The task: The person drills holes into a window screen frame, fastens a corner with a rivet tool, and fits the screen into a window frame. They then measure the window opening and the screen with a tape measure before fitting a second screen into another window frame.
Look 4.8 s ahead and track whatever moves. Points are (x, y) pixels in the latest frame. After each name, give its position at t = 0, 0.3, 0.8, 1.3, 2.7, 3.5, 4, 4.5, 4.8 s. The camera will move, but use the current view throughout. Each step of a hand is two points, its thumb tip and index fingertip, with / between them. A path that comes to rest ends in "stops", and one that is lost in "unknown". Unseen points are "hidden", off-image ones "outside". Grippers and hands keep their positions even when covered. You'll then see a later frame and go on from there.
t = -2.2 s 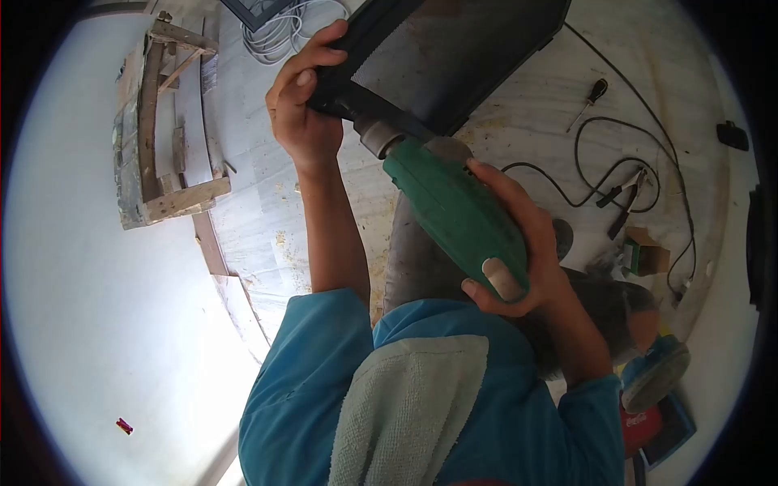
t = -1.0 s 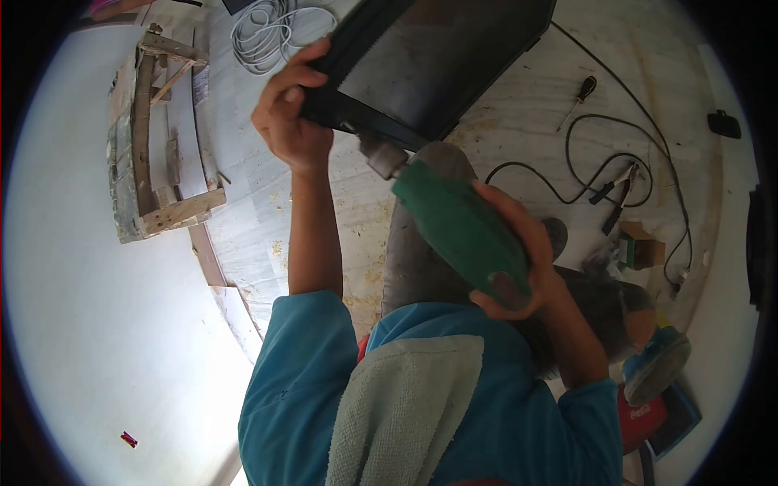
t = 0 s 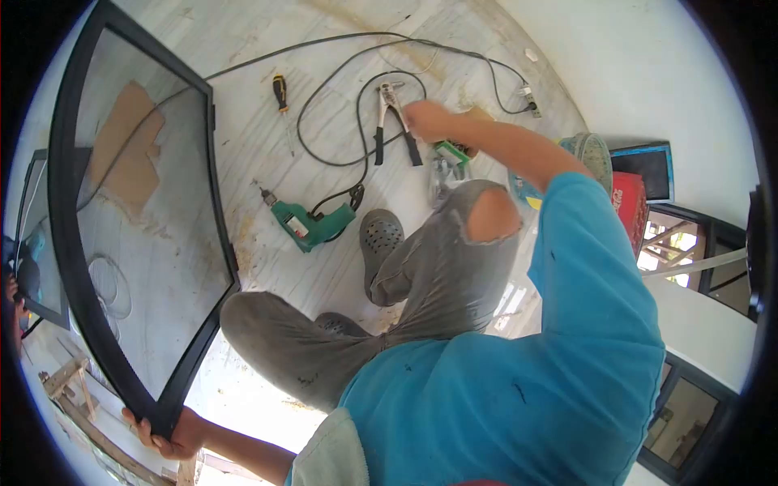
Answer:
black window screen frame: (143, 207) (144, 189) (147, 187) (131, 297) (137, 287) (114, 291) (111, 299) (111, 305) (112, 306)
metal hand rivet tool: (391, 122) (391, 122) (391, 122) (391, 122) (390, 119) (489, 45) (266, 358) (267, 373) (263, 372)
small metal rivet: hidden hidden hidden (207, 346) hidden (181, 426) stops
left hand: (152, 441)/(138, 420) (151, 440)/(127, 417) (145, 436)/(126, 415) (158, 432)/(137, 400) (162, 433)/(140, 401) (178, 423)/(142, 410) (179, 424)/(148, 420) (178, 425)/(149, 422) unknown
right hand: (412, 130)/(415, 125) (474, 142)/(476, 140) (463, 136)/(468, 135) (224, 353)/(215, 352) (378, 134)/(381, 130) (492, 68)/(490, 68) (274, 406)/(282, 402) (273, 414)/(288, 409) (270, 415)/(284, 409)

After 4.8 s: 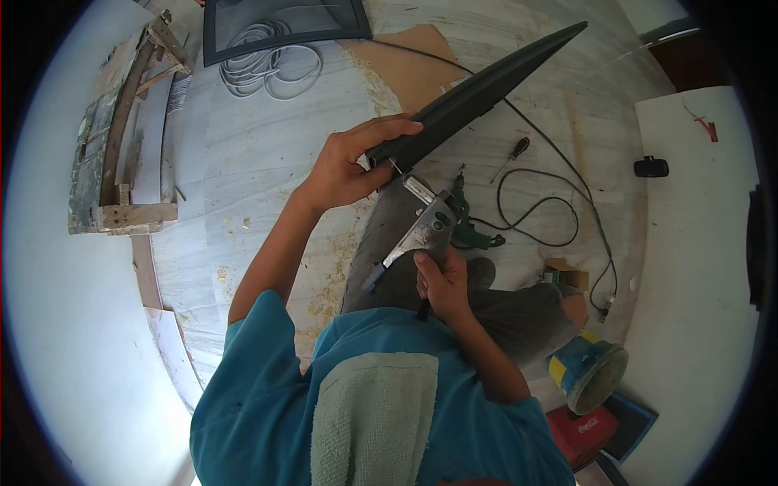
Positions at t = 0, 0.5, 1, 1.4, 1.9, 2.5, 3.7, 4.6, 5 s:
black window screen frame: (480, 97) (478, 98) (483, 105) (485, 104) (488, 120) (476, 122) (476, 122) (472, 117) (482, 123)
metal hand rivet tool: (423, 236) (423, 235) (401, 225) (393, 225) (397, 227) (396, 232) (407, 198) (425, 214) (431, 218)
right hand: (419, 254)/(424, 264) (419, 251)/(424, 262) (396, 266)/(406, 275) (372, 244)/(367, 229) (379, 270)/(375, 255) (379, 242)/(374, 240) (398, 230)/(387, 197) (414, 252)/(399, 212) (420, 255)/(404, 218)

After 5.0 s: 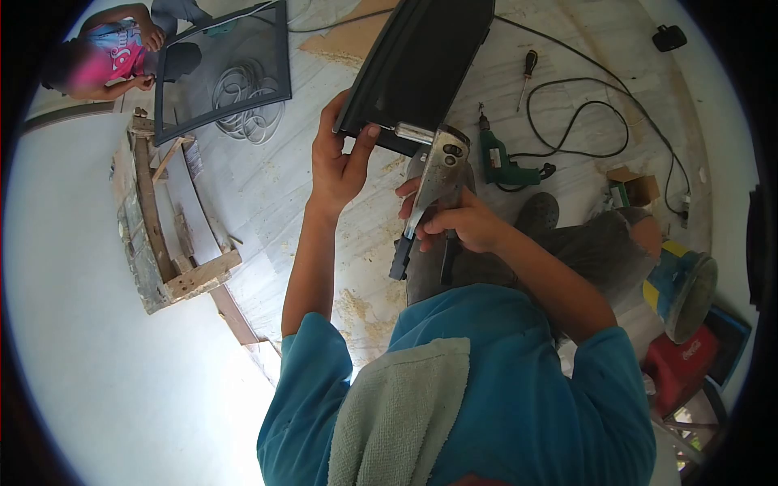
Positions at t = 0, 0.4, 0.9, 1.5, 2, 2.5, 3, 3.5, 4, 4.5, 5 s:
black window screen frame: (422, 63) (427, 64) (433, 64) (439, 60) (439, 60) (479, 38) (527, 36) (534, 35) (530, 42) (486, 29) (423, 29)
metal hand rivet tool: (438, 182) (442, 185) (425, 191) (424, 201) (439, 197) (707, 137) (683, 200) (736, 201) (604, 173) (618, 184) hidden
left hand: (372, 126)/(354, 93) (376, 127)/(358, 94) (380, 153)/(369, 99) (382, 279)/(441, 282) (387, 234)/(398, 223) (319, 101)/(316, 90) (336, 99)/(333, 88) (341, 98)/(333, 91) (347, 96)/(339, 90) (355, 106)/(345, 96) (396, 139)/(392, 131)
right hand: (432, 229)/(404, 196) (436, 232)/(408, 199) (441, 242)/(425, 233) (415, 232)/(398, 222) (416, 209)/(414, 221) (682, 135)/(691, 95) (688, 202)/(687, 199) (727, 218)/(740, 203) (595, 174)/(598, 167) (605, 192)/(611, 187) (605, 225)/(613, 221)

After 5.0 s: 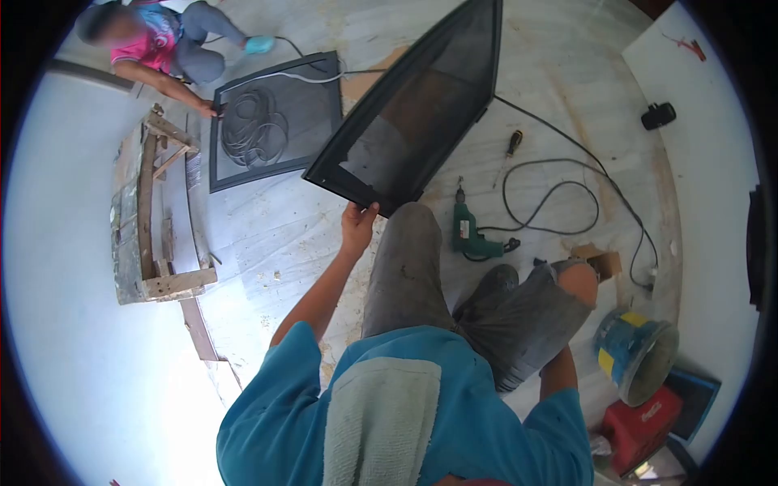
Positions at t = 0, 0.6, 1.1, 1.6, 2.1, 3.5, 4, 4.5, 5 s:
black window screen frame: (416, 112) (433, 109) (434, 116) (427, 118) (426, 112) (435, 99) (474, 85) stops
left hand: (376, 203)/(374, 195) (384, 212)/(381, 205) (385, 212)/(381, 206) (384, 211)/(379, 206) (383, 208)/(379, 206) (425, 139)/(431, 141) (496, 199)/(496, 197) (461, 270)/(469, 258) (435, 288)/(439, 280)
right hand: (560, 297)/(569, 293) (557, 306)/(566, 302) (556, 312)/(565, 309) (548, 316)/(557, 314) (541, 339)/(551, 336) (498, 386)/(508, 385) (489, 388)/(499, 388) (506, 339)/(516, 335) (530, 282)/(539, 279)

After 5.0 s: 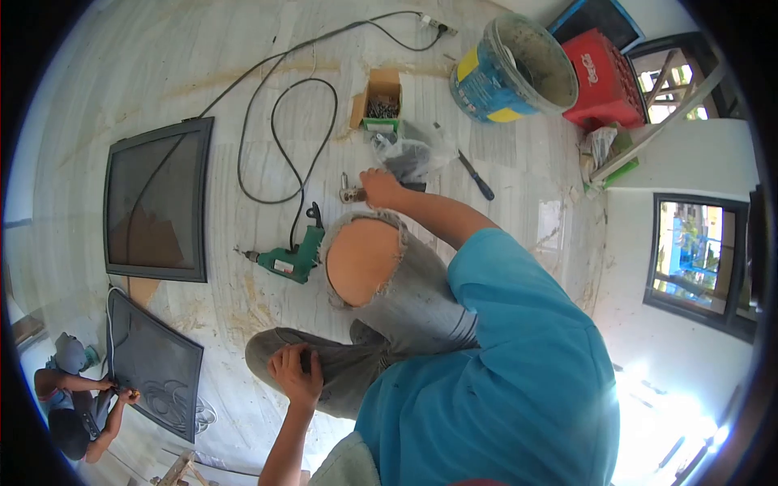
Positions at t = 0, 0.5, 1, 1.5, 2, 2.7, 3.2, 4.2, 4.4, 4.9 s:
metal hand rivet tool: (362, 191) (384, 191) stops
long metal bar: (663, 125) (663, 125) (663, 125) (663, 125) (663, 125) (663, 125) (677, 79) hidden hidden outside
left hand: (314, 357)/(306, 349) (399, 393)/(392, 388) outside outside (668, 224)/(663, 220) unknown
right hand: (364, 200)/(365, 186) (312, 236)/(314, 224) (600, 380)/(599, 374) (623, 424)/(618, 419) (695, 286)/(686, 290) (683, 361)/(679, 361) (712, 345)/(706, 347) (630, 435)/(625, 434) (625, 421)/(626, 418) (646, 398)/(645, 396)

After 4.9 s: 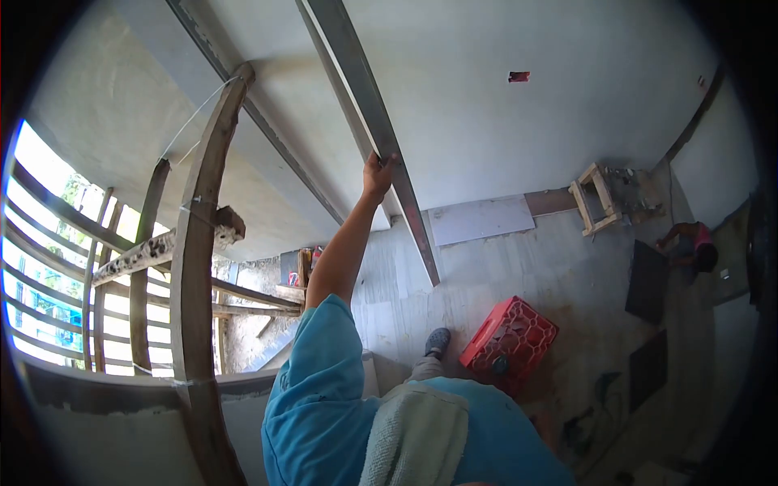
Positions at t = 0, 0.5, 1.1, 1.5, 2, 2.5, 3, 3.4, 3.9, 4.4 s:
long metal bar: (379, 134) (378, 118) (449, 269) hidden hidden hidden hidden hidden hidden hidden
left hand: (396, 157)/(392, 152) (384, 126)/(382, 128) (458, 363)/(452, 360) (523, 403)/(520, 399) (521, 468)/(520, 463) outside outside outside outside outside
right hand: (531, 416)/(531, 416) (510, 452)/(506, 455) (464, 477)/(462, 476) outside unknown

